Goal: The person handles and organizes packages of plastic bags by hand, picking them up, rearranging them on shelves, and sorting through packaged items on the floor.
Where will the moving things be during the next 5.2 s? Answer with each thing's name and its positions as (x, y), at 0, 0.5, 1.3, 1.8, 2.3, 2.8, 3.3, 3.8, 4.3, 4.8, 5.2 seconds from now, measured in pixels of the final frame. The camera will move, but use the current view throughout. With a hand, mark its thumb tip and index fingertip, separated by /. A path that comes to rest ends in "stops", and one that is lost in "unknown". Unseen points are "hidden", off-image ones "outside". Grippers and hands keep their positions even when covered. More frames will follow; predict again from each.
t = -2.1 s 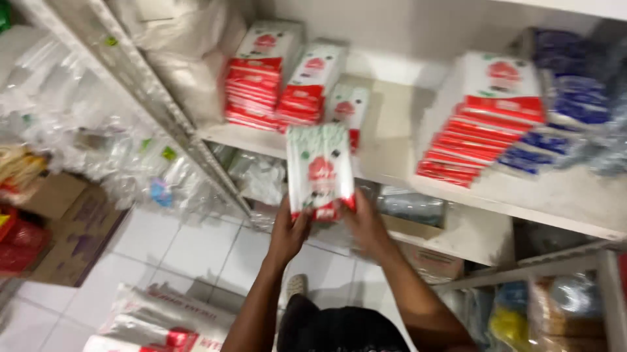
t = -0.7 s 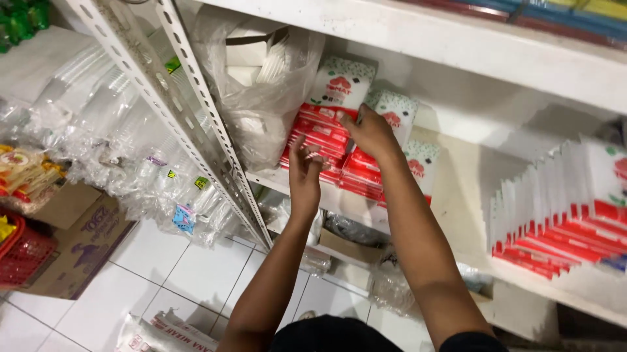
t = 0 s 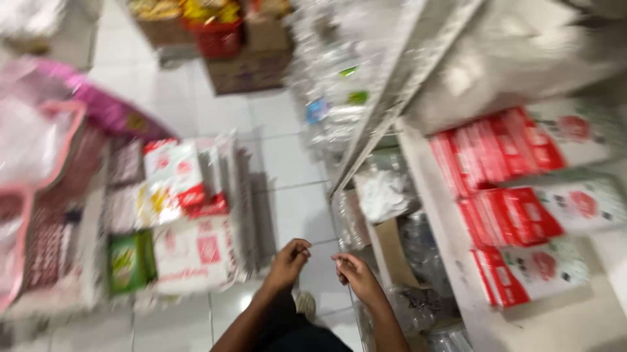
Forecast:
white and red Tomat plastic bag pack: (161, 159) (161, 159) (161, 159) (161, 159) (160, 164) (161, 156) (184, 109) (175, 119) (162, 164) (140, 214) (168, 200)
left hand: (306, 253)/(309, 246) (220, 262)/(220, 254) (175, 198)/(175, 193) (176, 166)/(173, 168) (186, 173)/(178, 176) (177, 172)/(163, 174) (168, 152)/(163, 157) (168, 146)/(156, 144) (132, 204)/(141, 186) (110, 237)/(136, 206) (141, 211)/(171, 185)
right hand: (338, 263)/(332, 261) (248, 247)/(245, 248) (203, 172)/(204, 177) (182, 160)/(185, 155) (173, 161)/(178, 152) (171, 147)/(173, 147) (206, 106)/(207, 104) (204, 115)/(199, 121) (191, 149)/(190, 161) (180, 188)/(182, 198) (169, 176)/(165, 197)

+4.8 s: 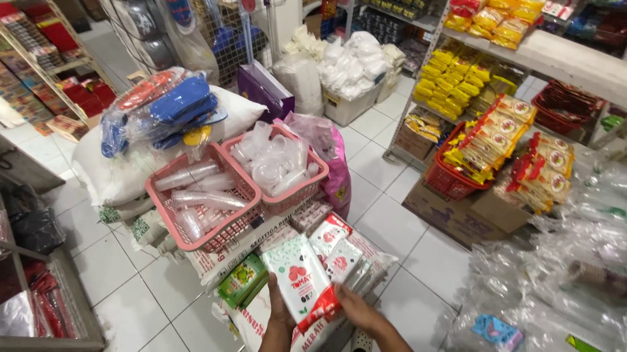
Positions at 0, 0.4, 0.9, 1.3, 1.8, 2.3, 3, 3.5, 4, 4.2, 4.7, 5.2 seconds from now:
white and red Tomat plastic bag pack: (300, 281) (326, 295) (359, 337) outside outside outside outside (202, 335) (224, 294) (221, 280) (203, 257) (181, 275)
left hand: (271, 274)/(300, 260) (302, 277)/(334, 274) (340, 318)/(361, 314) (329, 351)/(338, 339) outside outside outside (194, 315)/(219, 313) (217, 273)/(244, 279) (223, 258)/(246, 267) (209, 245)/(223, 241) (193, 257)/(214, 260)
right hand: (337, 282)/(329, 284) (344, 283)/(326, 289) (392, 321)/(364, 323) (415, 340)/(385, 329) (349, 328)/(335, 327) outside (233, 335)/(227, 332) (225, 301)/(218, 303) (277, 270)/(269, 259) (273, 267)/(266, 255) (221, 253)/(230, 247) (235, 273)/(235, 265)

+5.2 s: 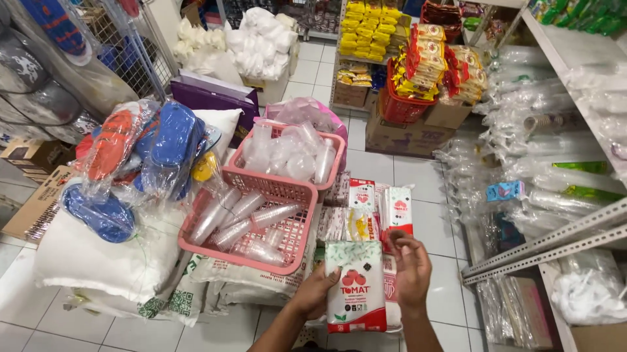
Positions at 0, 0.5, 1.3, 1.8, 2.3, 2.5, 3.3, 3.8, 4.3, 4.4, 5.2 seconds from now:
white and red Tomat plastic bag pack: (355, 286) outside outside outside outside outside outside outside outside outside outside
left hand: (339, 269)/(348, 261) (381, 332)/(389, 315) outside/(480, 347) outside outside outside outside outside outside outside outside
right hand: (406, 248)/(398, 243) (484, 323)/(471, 308) outside outside outside outside outside outside outside outside outside

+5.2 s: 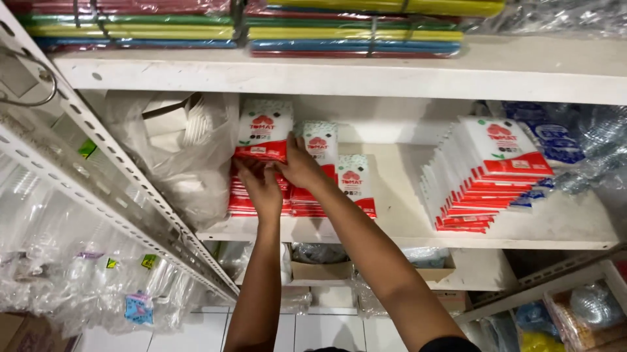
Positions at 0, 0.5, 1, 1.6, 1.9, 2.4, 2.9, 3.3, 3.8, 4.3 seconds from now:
white and red Tomat plastic bag pack: (264, 129) (293, 134) (293, 134) (293, 134) (293, 134) (293, 134) (293, 134) hidden hidden hidden
left hand: (269, 167)/(236, 157) (292, 220)/(273, 204) (362, 301)/(362, 292) (396, 331)/(395, 319) outside outside outside outside outside outside
right hand: (272, 163)/(293, 129) (308, 217)/(305, 189) (409, 306)/(395, 289) (419, 343)/(406, 333) outside outside outside outside outside outside

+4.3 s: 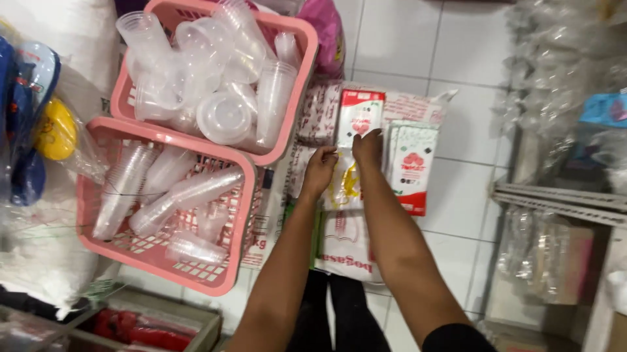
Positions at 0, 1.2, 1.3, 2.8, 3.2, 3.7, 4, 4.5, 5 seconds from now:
white and red Tomat plastic bag pack: (361, 119) (368, 310) (391, 329) outside outside outside outside outside outside
left hand: (336, 158)/(335, 151) (345, 252)/(374, 260) (363, 265)/(397, 281) outside outside outside outside outside outside
right hand: (356, 133)/(382, 127) (397, 328)/(389, 297) (422, 351)/(413, 318) outside outside outside outside outside outside

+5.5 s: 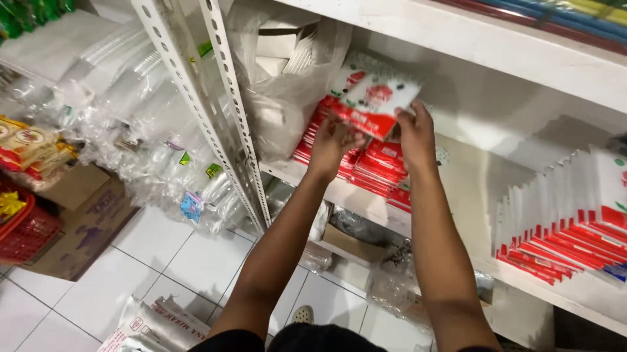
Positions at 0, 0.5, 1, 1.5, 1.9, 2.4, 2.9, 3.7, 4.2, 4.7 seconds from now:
white and red Tomat plastic bag pack: (376, 99) (363, 77) (350, 82) hidden hidden hidden hidden hidden hidden hidden
left hand: (345, 122)/(347, 115) (341, 117)/(327, 100) (342, 136)/(323, 116) (305, 322)/(295, 312) outside outside outside outside outside outside
right hand: (396, 110)/(396, 100) (378, 89)/(381, 87) (354, 110)/(378, 83) (318, 314)/(314, 318) (263, 341)/(256, 344) outside outside outside outside outside

